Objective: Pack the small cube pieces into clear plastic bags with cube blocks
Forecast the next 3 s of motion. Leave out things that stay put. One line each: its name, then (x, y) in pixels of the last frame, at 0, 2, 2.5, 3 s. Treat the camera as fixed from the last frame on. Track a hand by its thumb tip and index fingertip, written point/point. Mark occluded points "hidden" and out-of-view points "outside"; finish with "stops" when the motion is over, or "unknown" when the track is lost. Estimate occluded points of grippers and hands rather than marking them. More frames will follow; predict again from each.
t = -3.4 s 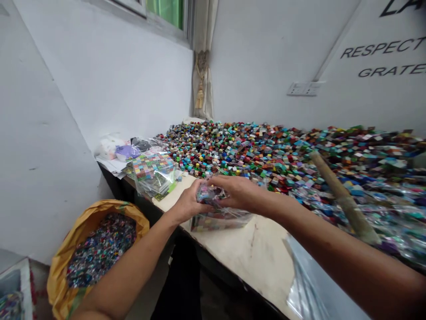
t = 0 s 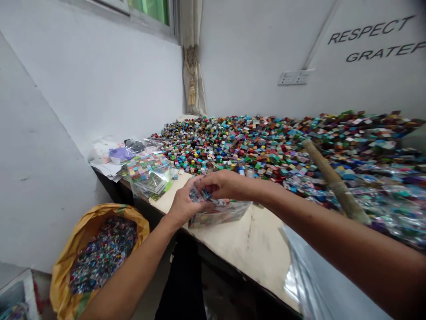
right hand: (213, 196)/(198, 194) (380, 305)/(362, 289) (411, 309)/(393, 292) (402, 292)/(378, 275)

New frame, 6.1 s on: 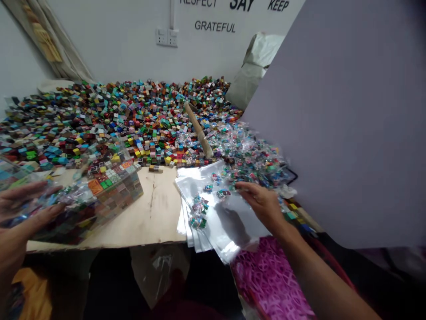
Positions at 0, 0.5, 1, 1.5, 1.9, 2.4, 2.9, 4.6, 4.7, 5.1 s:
clear plastic bag of cube blocks: hidden hidden (95, 200) (92, 200) (90, 201) (91, 200) (89, 201) (77, 195) (72, 196) (62, 198)
bunch of small packets of colorful pieces: (198, 212) (198, 212) (198, 212) (198, 212) (199, 211) (198, 214) (200, 212) hidden (32, 153) (40, 169)
right hand: (241, 190)/(236, 186) (235, 202)/(227, 198) (222, 198)/(218, 188) (227, 199)/(226, 188) (202, 196)/(201, 195) (196, 203)/(197, 205) (199, 221)/(196, 204) unknown

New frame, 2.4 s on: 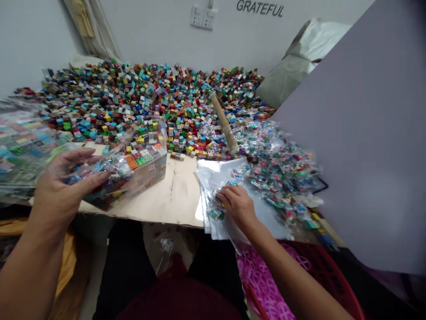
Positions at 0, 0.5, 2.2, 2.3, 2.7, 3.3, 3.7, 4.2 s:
clear plastic bag of cube blocks: (128, 173) (126, 174) (119, 166) (115, 166) (107, 166) (104, 175) (115, 172) (112, 172)
bunch of small packets of colorful pieces: (218, 204) (220, 203) hidden (131, 119) (113, 136) hidden hidden hidden
left hand: (109, 172)/(93, 152) (107, 172)/(92, 153) (103, 174)/(81, 147) (103, 175)/(78, 146) (102, 177)/(77, 142) (101, 175)/(78, 144) (101, 176)/(81, 144) (102, 176)/(83, 144)
right hand: (218, 194)/(218, 196) (219, 211)/(216, 196) unknown

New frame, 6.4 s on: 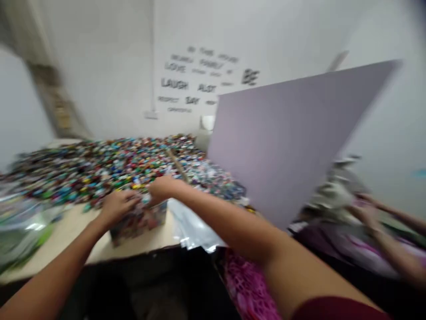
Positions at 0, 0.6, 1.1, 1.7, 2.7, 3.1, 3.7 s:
clear plastic bag of cube blocks: (138, 219) (139, 214) (138, 213) (137, 214) (137, 215) (140, 210) (144, 205)
left hand: (146, 192)/(145, 190) (138, 199)/(139, 202) stops
right hand: (146, 207)/(150, 198) (152, 188)/(155, 195) (158, 194)/(162, 198) (158, 194)/(154, 198) (148, 197)/(147, 200) (159, 195)/(153, 184) (150, 190)/(148, 192)

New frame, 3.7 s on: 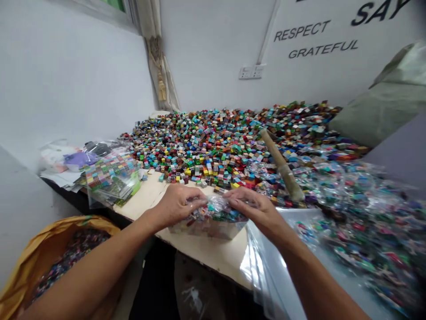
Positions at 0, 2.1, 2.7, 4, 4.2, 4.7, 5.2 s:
clear plastic bag of cube blocks: (212, 217) outside outside outside outside hidden hidden
left hand: (206, 201)/(205, 204) outside unknown
right hand: (227, 200)/(223, 197) outside outside outside outside outside outside

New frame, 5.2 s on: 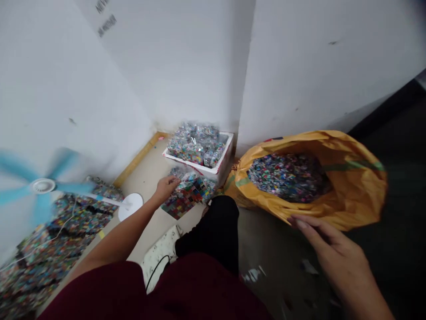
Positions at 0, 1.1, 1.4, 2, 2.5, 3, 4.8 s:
clear plastic bag of cube blocks: (185, 194) (153, 173) (158, 171) (173, 174) (173, 173) (165, 167) hidden
left hand: (180, 181)/(180, 184) (149, 170)/(149, 172) (154, 169)/(154, 170) (169, 170)/(169, 171) (171, 173)/(169, 173) (193, 189)/(193, 186) unknown
right hand: (298, 222)/(290, 218) (208, 172)/(204, 169) (210, 172)/(206, 171) (213, 174)/(206, 170) (213, 174)/(208, 172) (203, 174)/(201, 171) unknown

